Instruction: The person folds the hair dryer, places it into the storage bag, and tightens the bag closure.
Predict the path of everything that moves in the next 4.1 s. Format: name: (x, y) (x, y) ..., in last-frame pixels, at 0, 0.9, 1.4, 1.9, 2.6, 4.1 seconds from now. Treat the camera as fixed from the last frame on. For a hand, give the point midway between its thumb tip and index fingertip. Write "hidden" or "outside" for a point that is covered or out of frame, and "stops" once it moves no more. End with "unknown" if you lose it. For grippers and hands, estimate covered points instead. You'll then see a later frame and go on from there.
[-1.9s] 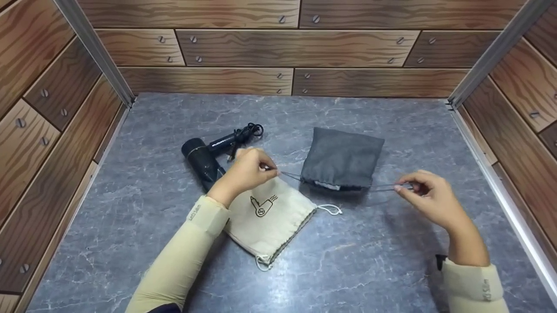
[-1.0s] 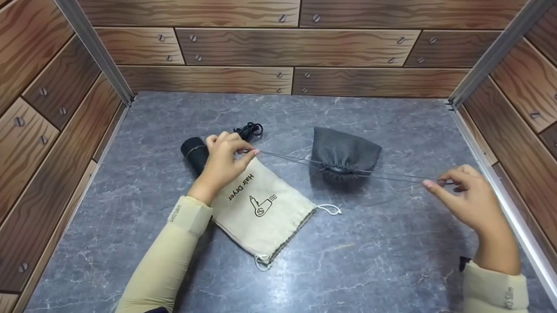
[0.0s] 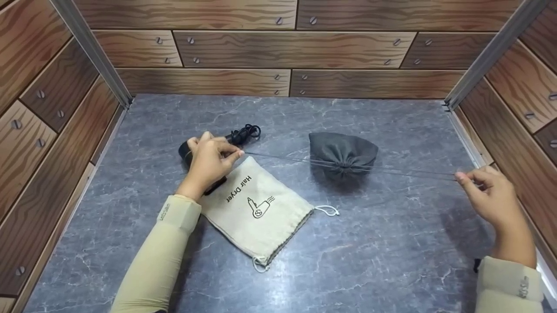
left hand: (252, 157) (259, 169) (269, 173) (281, 177) (284, 176) (223, 166)
right hand: (462, 185) (460, 190) (461, 194) (470, 180) (458, 178) (405, 159)

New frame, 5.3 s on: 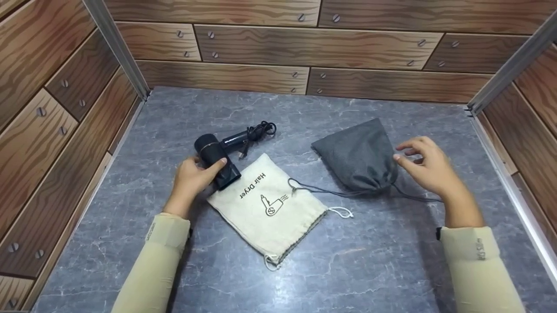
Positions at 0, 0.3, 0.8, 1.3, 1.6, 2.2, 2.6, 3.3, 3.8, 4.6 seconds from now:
right hand: (400, 157) (400, 158) (392, 157) (370, 152) (361, 147) (337, 140) (324, 139) (302, 141) (292, 143) (285, 132)

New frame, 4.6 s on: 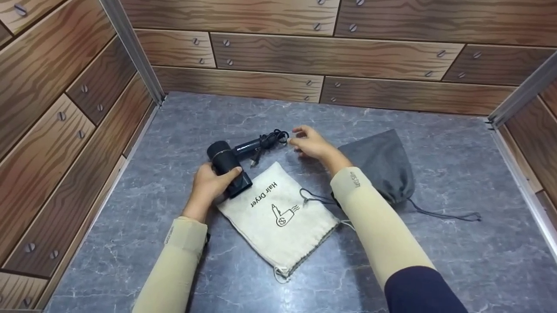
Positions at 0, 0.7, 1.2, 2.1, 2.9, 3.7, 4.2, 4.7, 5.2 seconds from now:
dark folding hair dryer: (231, 160) (232, 160) (232, 159) (241, 155) (261, 157) (270, 166) (274, 165) (279, 165) (283, 165)
left hand: (238, 172) (239, 171) (233, 167) (237, 162) (258, 160) (271, 171) (276, 169) (281, 169) (286, 168)
right hand: (298, 141) (286, 136) (287, 141) (290, 154) (309, 168) (321, 180) stops

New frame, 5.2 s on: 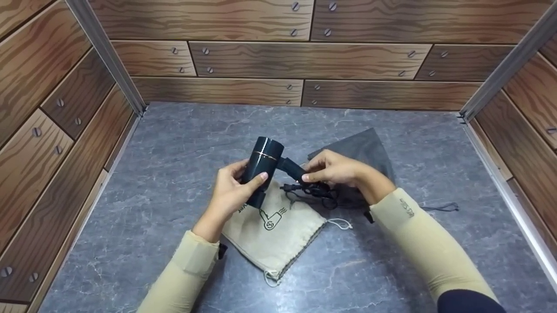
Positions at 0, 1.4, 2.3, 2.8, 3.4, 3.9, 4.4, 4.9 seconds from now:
dark folding hair dryer: (268, 168) (271, 159) (279, 159) (286, 158) (293, 158) (296, 157) (300, 156) (305, 153)
left hand: (270, 171) (274, 161) (277, 161) (282, 162) (286, 165) (287, 169) (292, 182) (300, 229)
right hand: (308, 183) (297, 166) (305, 169) (312, 169) (316, 170) (318, 171) (322, 170) (329, 168)

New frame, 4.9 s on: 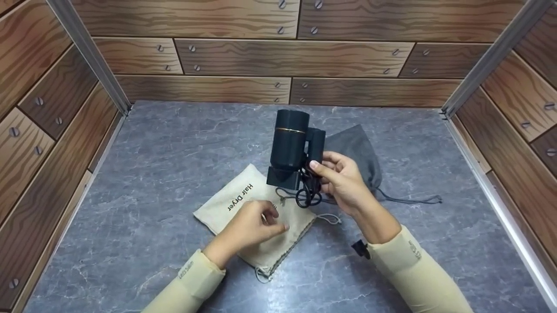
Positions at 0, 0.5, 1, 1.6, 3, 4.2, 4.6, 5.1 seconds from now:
dark folding hair dryer: (294, 150) (289, 151) (289, 151) (296, 156) (308, 205) (305, 214) stops
cream "Hair Dryer" drawstring bag: (253, 212) (253, 212) (255, 214) (255, 211) (251, 200) stops
left hand: (290, 225) (297, 245) (294, 242) (290, 222) (277, 193) (280, 191) (281, 191) (285, 191)
right hand: (318, 164) (314, 165) (312, 165) (321, 168) (339, 203) (333, 211) (330, 210) (325, 210)

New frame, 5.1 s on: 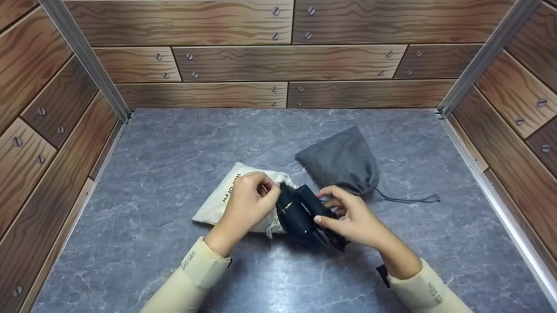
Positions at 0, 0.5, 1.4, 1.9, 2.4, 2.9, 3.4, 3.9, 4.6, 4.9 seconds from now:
dark folding hair dryer: (302, 214) (298, 214) (294, 210) (294, 209) (304, 210) (301, 208) (303, 209) (302, 196) (289, 197) (287, 196)
cream "Hair Dryer" drawstring bag: (245, 198) (244, 196) (244, 187) (241, 183) (243, 180) (241, 176) (238, 180) (245, 172) (240, 186) (238, 192)
left hand: (283, 193) (289, 193) (293, 192) (297, 194) (307, 202) (300, 199) (304, 202) (297, 189) (282, 177) (279, 175)
right hand: (323, 211) (311, 212) (311, 207) (309, 203) (312, 201) (313, 198) (312, 197) (311, 200) (304, 211) (303, 213)

